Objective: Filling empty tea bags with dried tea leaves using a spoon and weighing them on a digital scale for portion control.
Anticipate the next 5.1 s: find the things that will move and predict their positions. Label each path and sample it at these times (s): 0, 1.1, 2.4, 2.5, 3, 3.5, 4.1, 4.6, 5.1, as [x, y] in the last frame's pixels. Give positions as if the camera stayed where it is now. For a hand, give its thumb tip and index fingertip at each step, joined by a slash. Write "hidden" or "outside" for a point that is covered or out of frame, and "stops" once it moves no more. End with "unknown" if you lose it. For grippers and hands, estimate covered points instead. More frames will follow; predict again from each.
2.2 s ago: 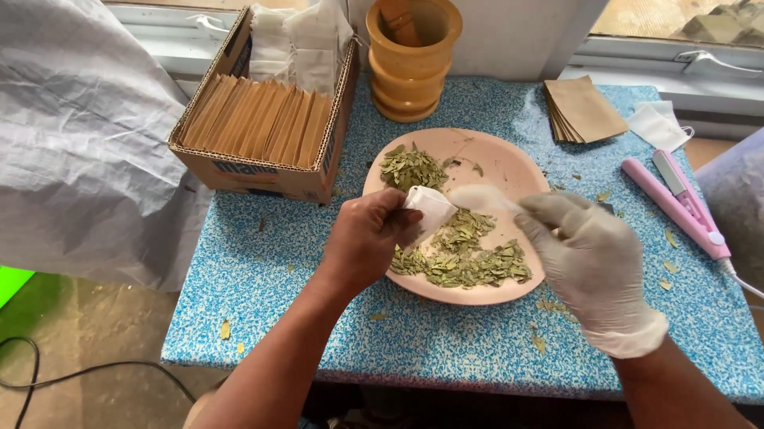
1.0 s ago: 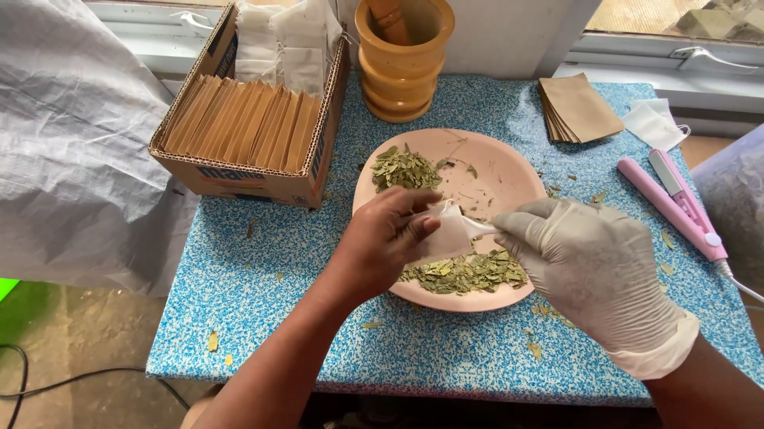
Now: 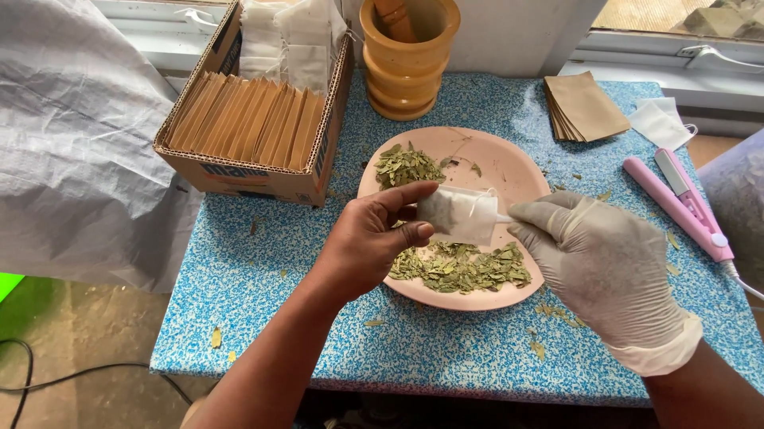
white drawstring tea bag: [457, 216] [454, 218] [459, 207] [455, 209] [452, 210] [452, 218] [448, 211] [437, 217] [429, 233]
white plastic spoon: [503, 218] hidden [502, 225] [499, 227] [498, 227] [495, 230] [497, 228] [496, 229] [490, 242]
left hand: [431, 233]/[436, 187] [433, 219]/[437, 181] [424, 219]/[431, 184] [424, 219]/[429, 184] [420, 216]/[425, 184] [436, 231]/[440, 193] [426, 220]/[430, 193] [435, 230]/[428, 176] [417, 244]/[438, 188]
right hand: [511, 228]/[515, 207] [495, 242]/[494, 220] [504, 239]/[507, 216] [503, 242]/[504, 221] [503, 242]/[502, 221] [498, 244]/[498, 220] [506, 246]/[505, 221] [506, 245]/[506, 223] [497, 259]/[497, 237]

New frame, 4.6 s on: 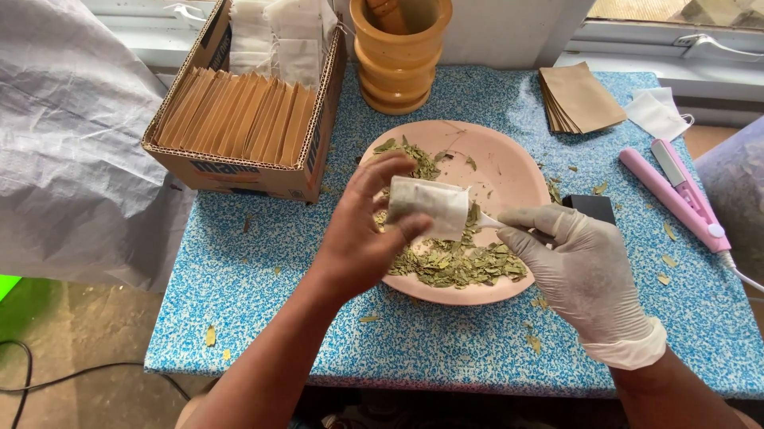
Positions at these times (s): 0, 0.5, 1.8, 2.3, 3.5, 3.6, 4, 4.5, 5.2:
white drawstring tea bag: [429, 210] [422, 227] [463, 211] [468, 223] [479, 257] [475, 255] [477, 242] [473, 227] [472, 207]
left hand: [427, 224]/[419, 169] [411, 238]/[430, 181] [448, 225]/[445, 163] [463, 238]/[467, 213] [483, 259]/[481, 255] [481, 259]/[470, 249] [489, 259]/[474, 235] [468, 230]/[465, 222] [476, 214]/[466, 216]
right hand: [498, 238]/[499, 215] [490, 251]/[489, 229] [465, 237]/[467, 214] [482, 231]/[478, 213] [481, 249]/[487, 247] [478, 255]/[488, 255] [487, 236]/[489, 216] [487, 227]/[488, 200] [473, 221]/[480, 183]

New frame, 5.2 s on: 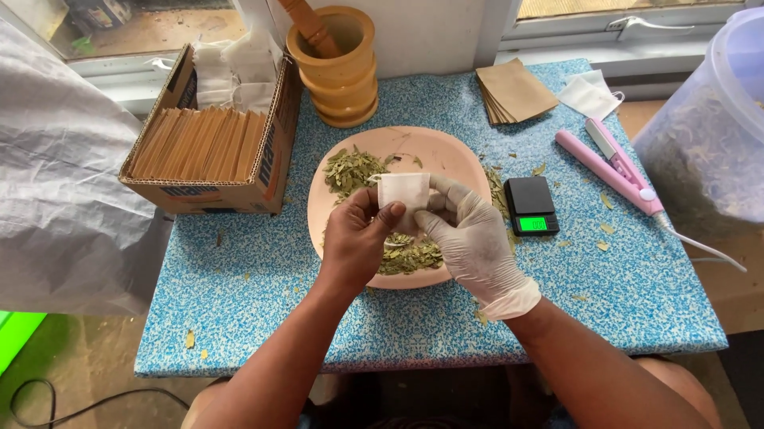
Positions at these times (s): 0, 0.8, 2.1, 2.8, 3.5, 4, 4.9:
white drawstring tea bag: [403, 200] [409, 207] [404, 218] [412, 220] [420, 224] [425, 223] [413, 229]
left hand: [407, 205]/[403, 209] [403, 212]/[403, 204] [411, 221]/[407, 215] [401, 214]/[399, 203] [389, 210]/[393, 196] [400, 218]/[392, 210] [407, 218]/[407, 217]
right hand: [404, 212]/[408, 178] [423, 212]/[433, 173] [432, 211]/[441, 170] [420, 210]/[423, 196] [431, 206]/[428, 199] [433, 206]/[431, 200] [417, 213]/[412, 200]

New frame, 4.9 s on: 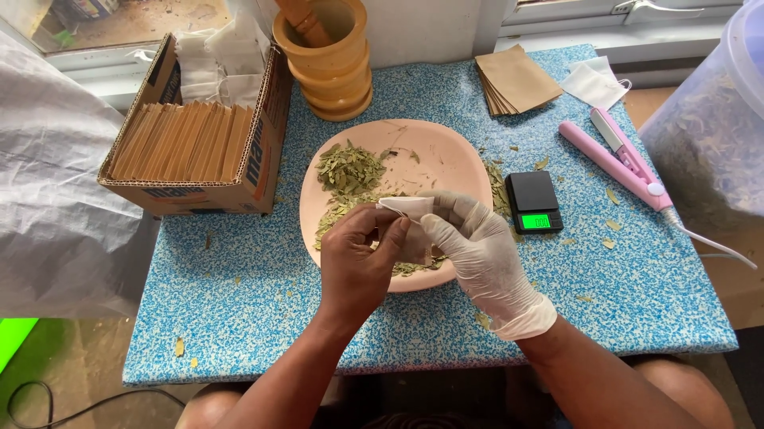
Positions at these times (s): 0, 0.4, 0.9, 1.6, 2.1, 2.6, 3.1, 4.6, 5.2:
white drawstring tea bag: [409, 229] [413, 232] [414, 240] [537, 171] [535, 179] stops
left hand: [403, 219]/[402, 216] [412, 227]/[408, 228] [395, 215]/[384, 197] [373, 213]/[368, 194] [374, 214]/[369, 196] stops
right hand: [413, 213]/[408, 199] [410, 219]/[413, 191] [420, 229]/[427, 191] [543, 163]/[559, 126] [541, 172]/[553, 144] [555, 160]/[566, 141] [564, 157]/[572, 140] [565, 158]/[567, 139] [566, 159]/[566, 129]

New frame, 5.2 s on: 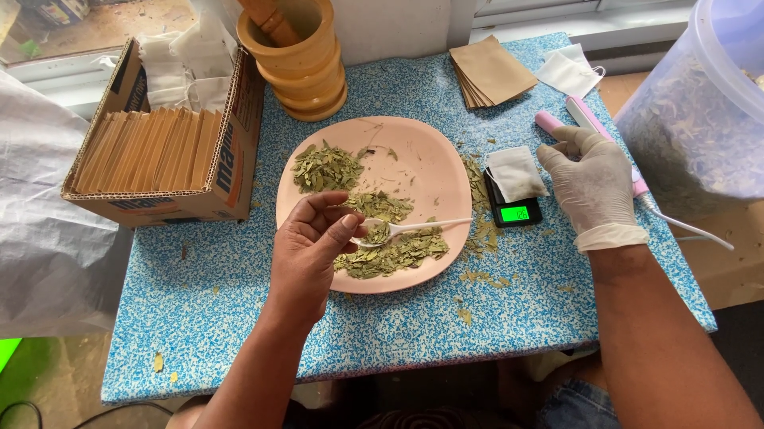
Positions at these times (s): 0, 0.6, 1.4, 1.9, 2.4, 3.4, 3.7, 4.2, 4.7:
white drawstring tea bag: [516, 173] [513, 173] [467, 161] [340, 222] [285, 211] [279, 208] [274, 209] [268, 208] [257, 210]
white plastic spoon: [409, 226] [409, 226] [409, 226] [409, 226] [414, 228] [412, 180] [417, 181] [412, 201] [402, 198]
left hand: [353, 218]/[348, 199] [351, 218]/[346, 198] [325, 216]/[321, 194] [345, 225]/[336, 212] [285, 209]/[287, 203] [277, 210]/[280, 195] [272, 211]/[278, 196] [267, 210]/[272, 197] [259, 205]/[265, 205]
right hand: [541, 150]/[540, 120] [529, 163]/[536, 150] [480, 165]/[480, 151] [369, 215]/[367, 205] [412, 230]/[416, 225] [415, 190]/[416, 177] [416, 187]/[419, 170] [412, 205]/[411, 195] [401, 199]/[404, 198]

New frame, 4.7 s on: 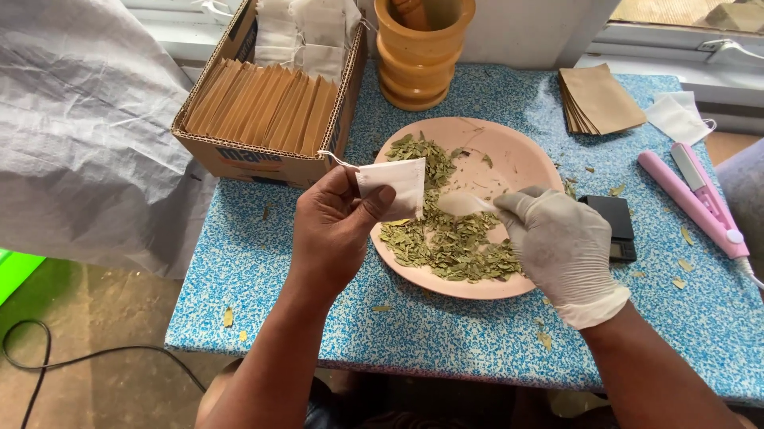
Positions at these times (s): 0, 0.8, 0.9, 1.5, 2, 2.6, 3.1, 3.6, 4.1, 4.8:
white drawstring tea bag: [392, 191] [392, 191] [394, 191] [395, 196] [396, 196] [396, 195] [399, 196] [399, 195] [400, 196] [405, 202]
white plastic spoon: [481, 206] [486, 199] [494, 196] [480, 210] [484, 213] [469, 221] [481, 219] [478, 218] [472, 221] [489, 215]
right hand: [503, 209]/[502, 208] [515, 203]/[503, 206] [517, 200]/[512, 199] [499, 209]/[496, 213] [506, 209]/[510, 217] [491, 217]/[482, 216] [505, 217]/[494, 215] [494, 216]/[490, 215] [497, 219]/[486, 215] [507, 218]/[502, 214]

